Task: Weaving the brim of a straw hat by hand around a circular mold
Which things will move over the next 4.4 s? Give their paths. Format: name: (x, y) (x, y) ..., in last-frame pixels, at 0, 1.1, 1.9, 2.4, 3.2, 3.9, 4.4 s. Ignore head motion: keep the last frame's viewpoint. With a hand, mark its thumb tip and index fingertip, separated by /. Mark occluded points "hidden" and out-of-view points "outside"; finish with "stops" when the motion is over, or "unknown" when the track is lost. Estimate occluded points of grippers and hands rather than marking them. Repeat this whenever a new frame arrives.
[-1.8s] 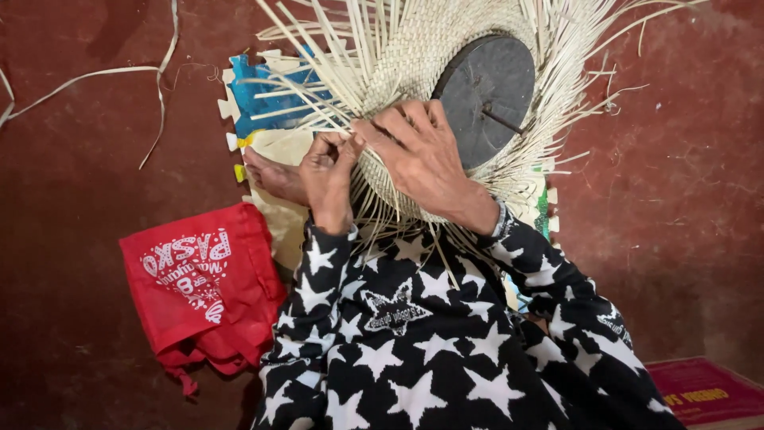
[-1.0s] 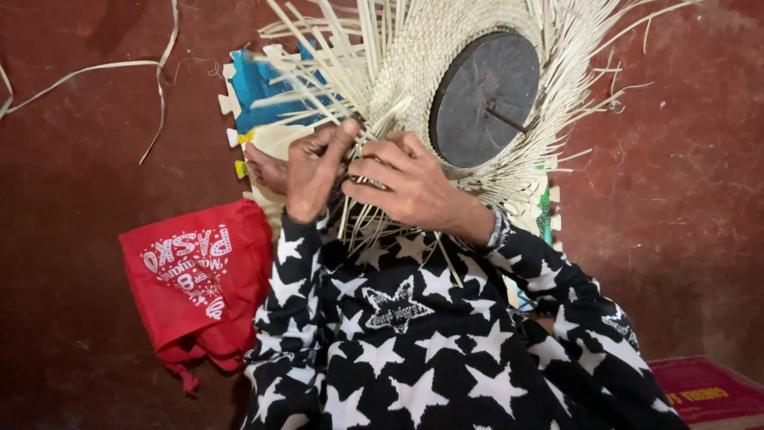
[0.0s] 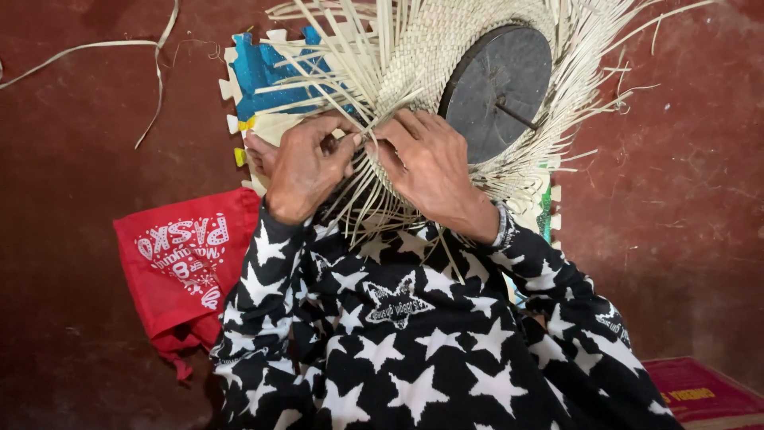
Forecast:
left hand: (353, 142)/(358, 137) (353, 142)/(356, 136) (353, 144)/(357, 131) (351, 138)/(349, 140) (360, 131)/(364, 133) (356, 146)/(354, 130) (370, 143)/(370, 141)
right hand: (372, 141)/(377, 137) (383, 146)/(385, 144) (380, 106)/(392, 114) (377, 118)/(367, 107) (375, 136)/(375, 136) (365, 128)/(350, 117) (366, 120)/(361, 122)

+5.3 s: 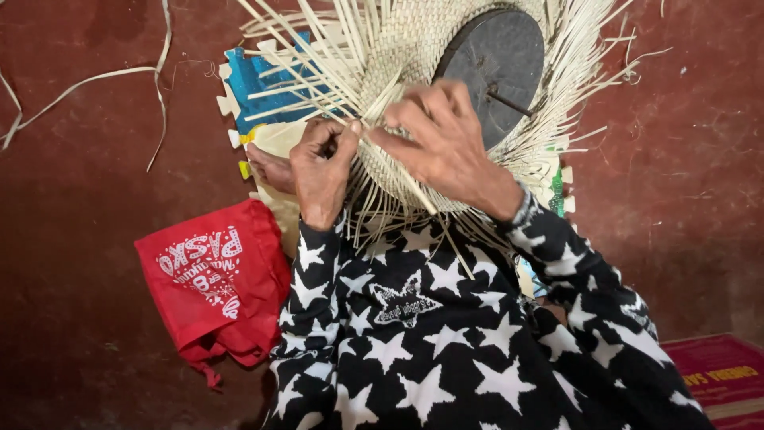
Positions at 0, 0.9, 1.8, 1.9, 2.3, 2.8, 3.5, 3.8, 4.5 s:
left hand: (355, 129)/(355, 138) (356, 129)/(346, 135) (349, 142)/(347, 142) (344, 142)/(344, 140) (344, 139)/(349, 137) (355, 127)/(349, 140) (356, 136)/(357, 131) (353, 141)/(358, 127) (358, 136)/(358, 138)
right hand: (383, 121)/(362, 121) (374, 121)/(367, 124) (352, 167)/(372, 149) (353, 159)/(367, 148) (366, 124)/(368, 122) (382, 98)/(370, 88) (372, 138)/(359, 132) (352, 108)/(351, 108) (351, 106)/(343, 105)

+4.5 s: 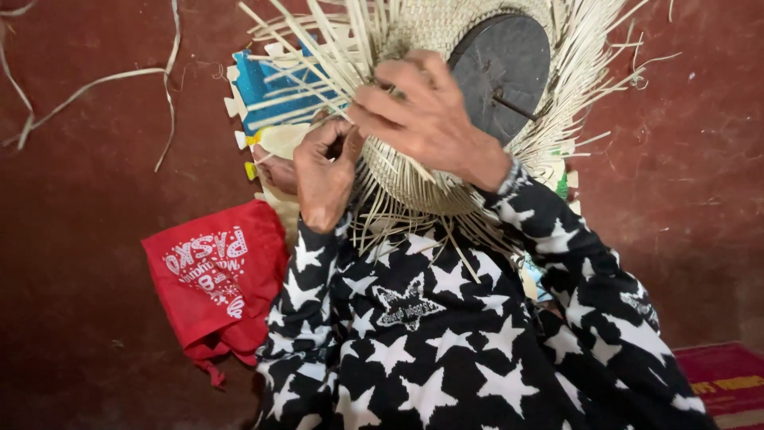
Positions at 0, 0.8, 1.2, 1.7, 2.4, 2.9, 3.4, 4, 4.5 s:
left hand: (362, 136)/(362, 138) (354, 118)/(356, 141) (364, 129)/(361, 123) (367, 132)/(346, 117) (361, 125)/(349, 138) (349, 131)/(349, 129) (356, 134)/(353, 132) (352, 136)/(353, 118) (361, 132)/(361, 130)
right hand: (355, 106)/(347, 105) (389, 140)/(386, 143) (382, 123)/(361, 119) (381, 126)/(373, 112) (375, 148)/(378, 144) (364, 142)/(370, 140) (368, 110)/(378, 106) (359, 114)/(341, 87) (364, 119)/(356, 113)

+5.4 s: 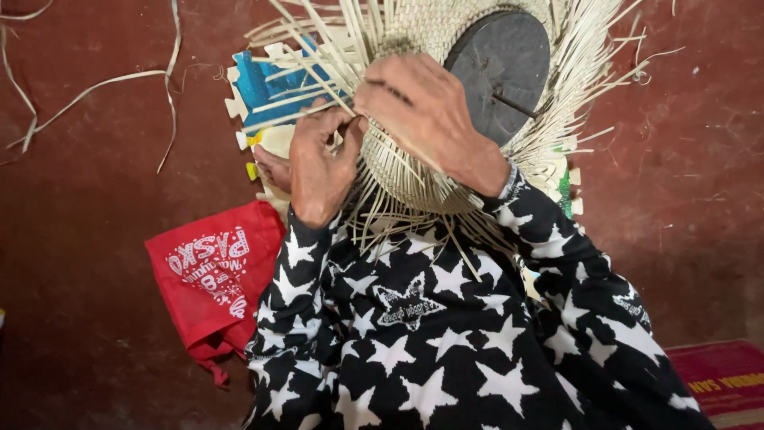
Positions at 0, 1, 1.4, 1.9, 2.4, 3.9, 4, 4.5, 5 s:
left hand: (361, 129)/(361, 122) (360, 123)/(359, 114) (362, 122)/(349, 112) (357, 106)/(346, 125) (354, 124)/(349, 124) (339, 131)/(347, 120) (344, 135)/(348, 118) (356, 119)/(361, 104) (359, 107)/(357, 113)
right hand: (366, 83)/(362, 95) (384, 113)/(355, 96) (377, 115)/(373, 107) (368, 196)/(368, 157) (415, 101)/(395, 110) (348, 105)/(349, 93) (352, 102)/(352, 99) (342, 85)/(347, 88) (368, 106)/(362, 108)

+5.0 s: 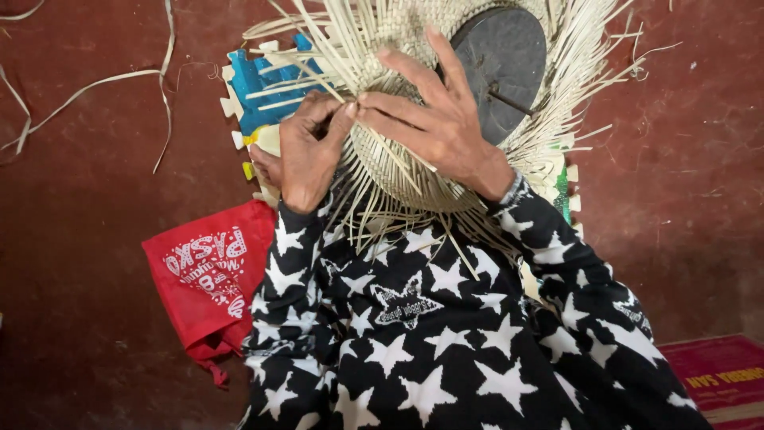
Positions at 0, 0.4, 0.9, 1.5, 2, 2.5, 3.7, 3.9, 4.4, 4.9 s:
partly woven straw hat on a round mold: (469, 78) (472, 66) (465, 48) (476, 51) (468, 54) (462, 60) stops
left hand: (356, 111)/(355, 116) (352, 111)/(352, 102) (333, 89)/(340, 106) (351, 88)/(345, 79) (353, 84)/(337, 108) (341, 101)/(340, 107) (341, 109)/(343, 102) (342, 106)/(342, 106) (337, 99)/(333, 92) (336, 93)/(343, 94)
right hand: (365, 109)/(359, 112) (341, 88)/(342, 74) (360, 105)/(362, 108) (372, 81)/(359, 81) (334, 137)/(319, 134) (351, 117)/(365, 106) (354, 90)/(356, 86) (370, 66)/(374, 65) (355, 87)/(322, 71) (356, 103)/(344, 98)

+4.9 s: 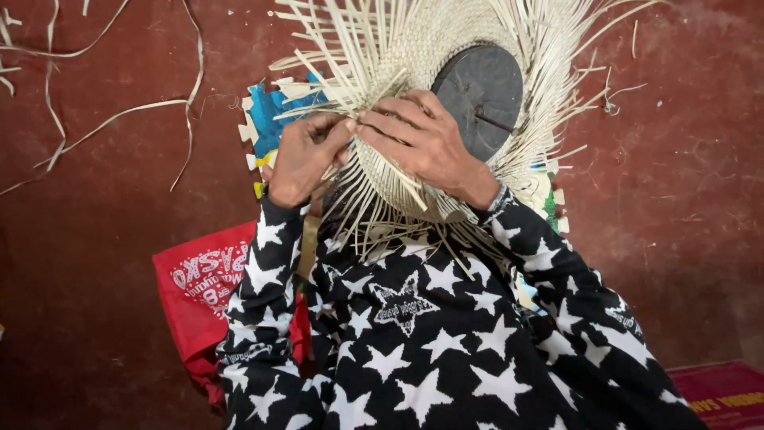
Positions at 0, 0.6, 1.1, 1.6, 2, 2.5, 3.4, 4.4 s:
left hand: (350, 126)/(355, 127) (353, 125)/(357, 130) (354, 126)/(357, 128) (365, 128)/(365, 137) (358, 129)/(358, 143) (368, 140)/(371, 141) (353, 139)/(356, 141) (359, 135)/(357, 132)
right hand: (368, 131)/(358, 127) (368, 129)/(362, 130) (368, 126)/(367, 122) (366, 116)/(366, 105) (375, 128)/(378, 126) (385, 133)/(366, 115) (377, 156)/(388, 153) (421, 69)/(422, 57)

